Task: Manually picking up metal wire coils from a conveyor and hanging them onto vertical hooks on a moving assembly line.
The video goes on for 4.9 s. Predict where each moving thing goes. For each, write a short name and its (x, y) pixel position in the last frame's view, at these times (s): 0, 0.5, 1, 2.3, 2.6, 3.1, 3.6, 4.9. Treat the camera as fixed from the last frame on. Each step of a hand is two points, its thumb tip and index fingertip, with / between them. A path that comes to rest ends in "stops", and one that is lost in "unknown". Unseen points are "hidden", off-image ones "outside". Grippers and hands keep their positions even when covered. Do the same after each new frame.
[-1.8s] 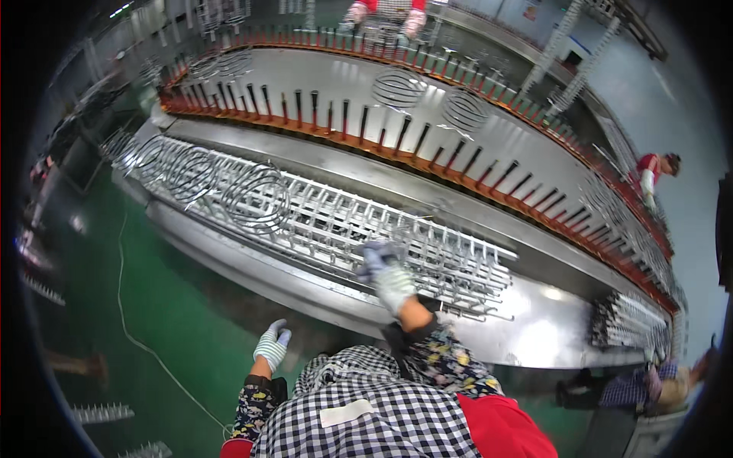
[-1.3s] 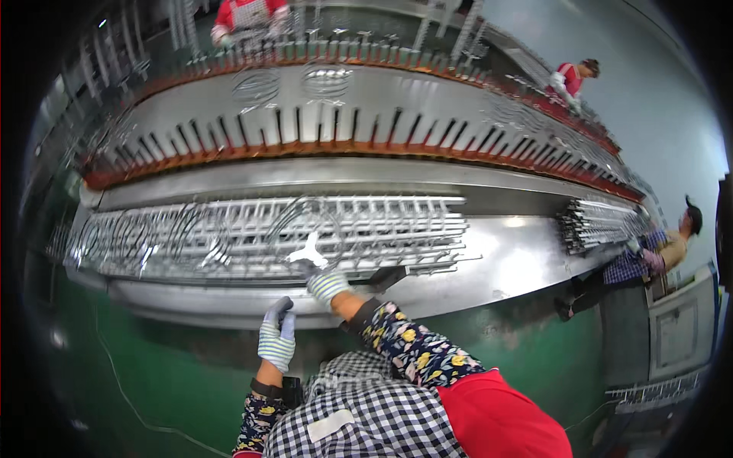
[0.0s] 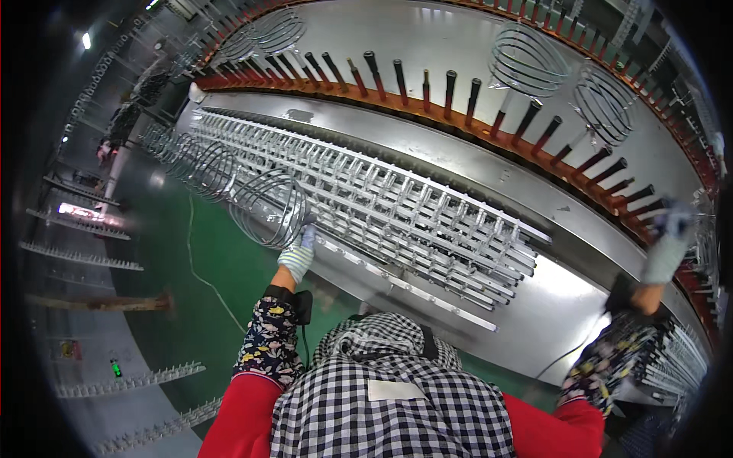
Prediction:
white pegged hanging rack: (312, 238) (233, 206) (201, 162) (60, 331) (70, 332) (103, 324) hidden hidden
white pegged hanging rack: hidden hidden hidden hidden hidden hidden (263, 127) (242, 126)
chrome wire coil basket: (269, 208) (330, 205) (381, 140) (122, 333) hidden hidden hidden hidden
chrome wire coil basket: (701, 195) (455, 265) (486, 192) (153, 323) hidden hidden hidden hidden
left hand: (308, 227)/(307, 216) (296, 231)/(302, 223) (234, 143)/(255, 139) (101, 319)/(97, 318) (108, 324)/(105, 326) (110, 348)/(109, 346) (159, 236)/(157, 236) (173, 101)/(176, 95)
right hand: (664, 213)/(661, 205) (412, 272)/(413, 272) (433, 270)/(461, 251) (201, 308)/(200, 309) (204, 301)/(202, 297) (234, 204)/(236, 199) (254, 138)/(257, 124) (235, 119)/(235, 120)

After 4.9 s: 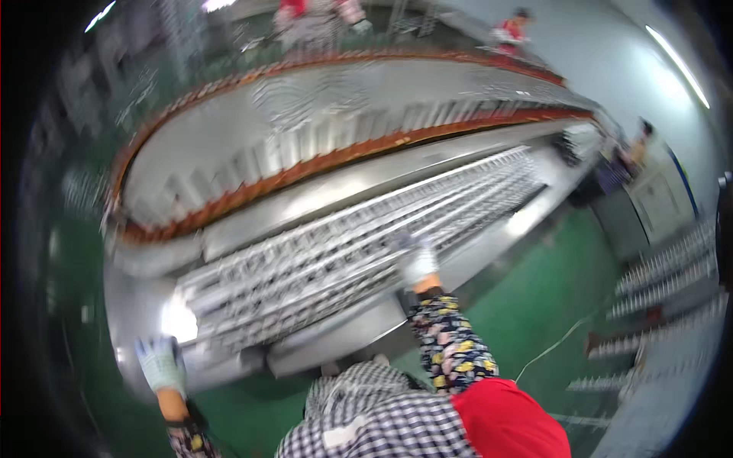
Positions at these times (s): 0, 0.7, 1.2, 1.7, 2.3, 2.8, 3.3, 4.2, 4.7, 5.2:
white pegged hanging rack: (384, 261) (388, 251) (339, 300) (398, 290) (409, 279) stops
chrome wire coil basket: hidden hidden hidden hidden (480, 93) (460, 90) (445, 61) (208, 354) (192, 392) (205, 367)
left hand: (185, 353)/(176, 338) (211, 379)/(204, 373) (238, 371)/(227, 361) (269, 368)/(257, 355) (407, 324)/(389, 317) (452, 291)/(434, 277) (439, 320)/(423, 305) (250, 365)/(238, 358) (227, 382)/(219, 382) (235, 356)/(218, 359)
right hand: (419, 238)/(407, 245) (402, 267)/(395, 267) (420, 258)/(408, 260) (452, 255)/(451, 258) (468, 121)/(471, 115) (444, 130)/(444, 130) (437, 110)/(434, 116) (422, 283)/(420, 280) (455, 156)/(449, 156) (492, 108)/(492, 107)

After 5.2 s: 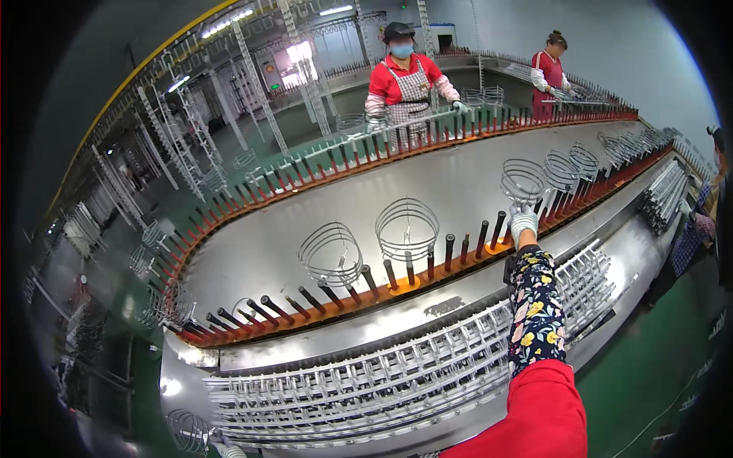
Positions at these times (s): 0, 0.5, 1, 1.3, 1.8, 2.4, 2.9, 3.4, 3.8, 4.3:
chrome wire coil basket: (523, 181) (325, 429) outside outside (274, 448) (250, 431) (244, 429) (257, 426) (255, 423) (262, 413)
chrome wire coil basket: hidden hidden hidden hidden hidden hidden (534, 197) (532, 178) (440, 349) (350, 416)
left hand: (220, 433)/(209, 429) outside outside outside outside outside (280, 431)/(285, 428) (298, 433)/(295, 432) (295, 431)/(287, 426) (295, 426)/(291, 423)
right hand: (512, 206)/(514, 203) (411, 415)/(408, 404) outside outside (310, 448)/(314, 431) (285, 436)/(287, 425) (409, 366)/(405, 353) (516, 210)/(516, 201) (421, 359)/(420, 358) (365, 415)/(361, 406)

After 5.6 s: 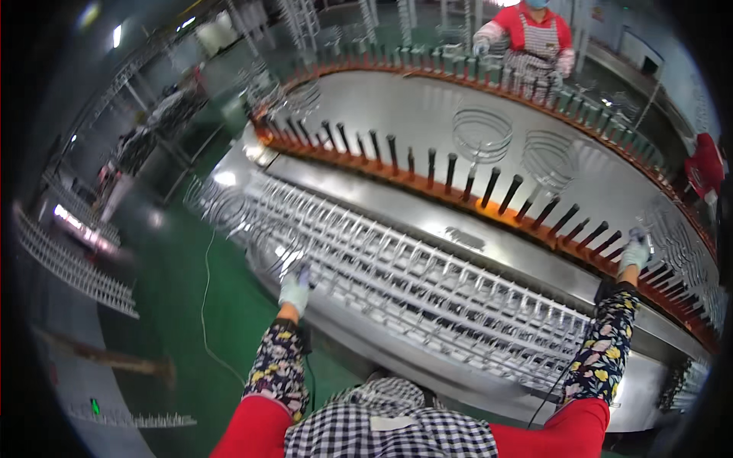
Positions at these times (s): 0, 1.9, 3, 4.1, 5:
white pegged hanging rack: (372, 321) (372, 321) (372, 321) (372, 321) (555, 401)
chrome wire coil basket: (276, 247) (400, 346) stops
chrome wire coil basket: (662, 227) (348, 260) (463, 310) hidden hidden
chrome wire coil basket: hidden hidden hidden (712, 284) (603, 400)
left hand: (322, 267)/(320, 263) (383, 395)/(376, 388) (369, 415)/(366, 405) (684, 333)/(687, 311) (591, 398)/(587, 392)
right hand: (651, 237)/(650, 235) (671, 278)/(672, 274) (453, 339)/(455, 330) (637, 432)/(641, 429) (622, 402)/(624, 396)

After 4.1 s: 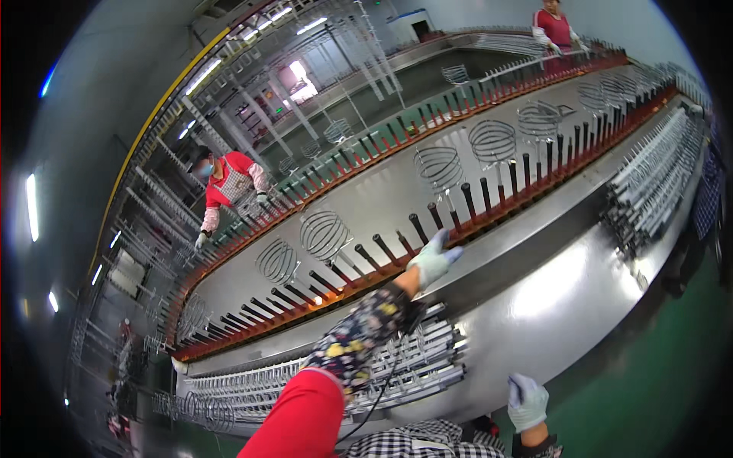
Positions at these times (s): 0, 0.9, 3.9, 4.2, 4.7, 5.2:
white pegged hanging rack: (355, 412) (289, 428) (168, 447) hidden hidden hidden
chrome wire coil basket: (169, 401) (169, 401) (82, 371) hidden hidden hidden
chrome wire coil basket: (185, 404) (185, 404) (103, 374) hidden hidden hidden
chrome wire coil basket: (170, 409) (170, 409) (118, 417) hidden hidden hidden
chrome wire coil basket: (220, 412) (220, 412) (152, 414) hidden hidden hidden
chrome wire coil basket: (439, 169) (297, 412) (214, 399) outside hidden hidden
left hand: (457, 250)/(444, 229) (329, 411)/(335, 406) (213, 439)/(213, 430) outside unknown
right hand: (515, 383)/(515, 377) (432, 382)/(429, 376) (329, 456)/(323, 453) outside outside outside

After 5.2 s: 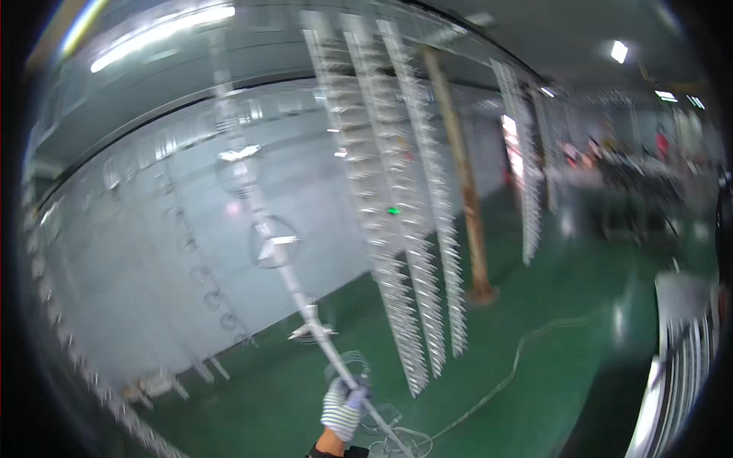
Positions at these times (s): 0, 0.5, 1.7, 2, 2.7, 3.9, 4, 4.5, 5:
chrome wire coil basket: (312, 324) (291, 300) hidden hidden hidden hidden hidden hidden hidden
left hand: (364, 389)/(357, 380) (410, 367)/(394, 352) (678, 341)/(684, 341) (688, 315)/(692, 314) (672, 303)/(676, 300) (678, 305)/(687, 299) (687, 302)/(695, 293) unknown
right hand: outside (584, 447)/(585, 446) (653, 410)/(654, 419) unknown

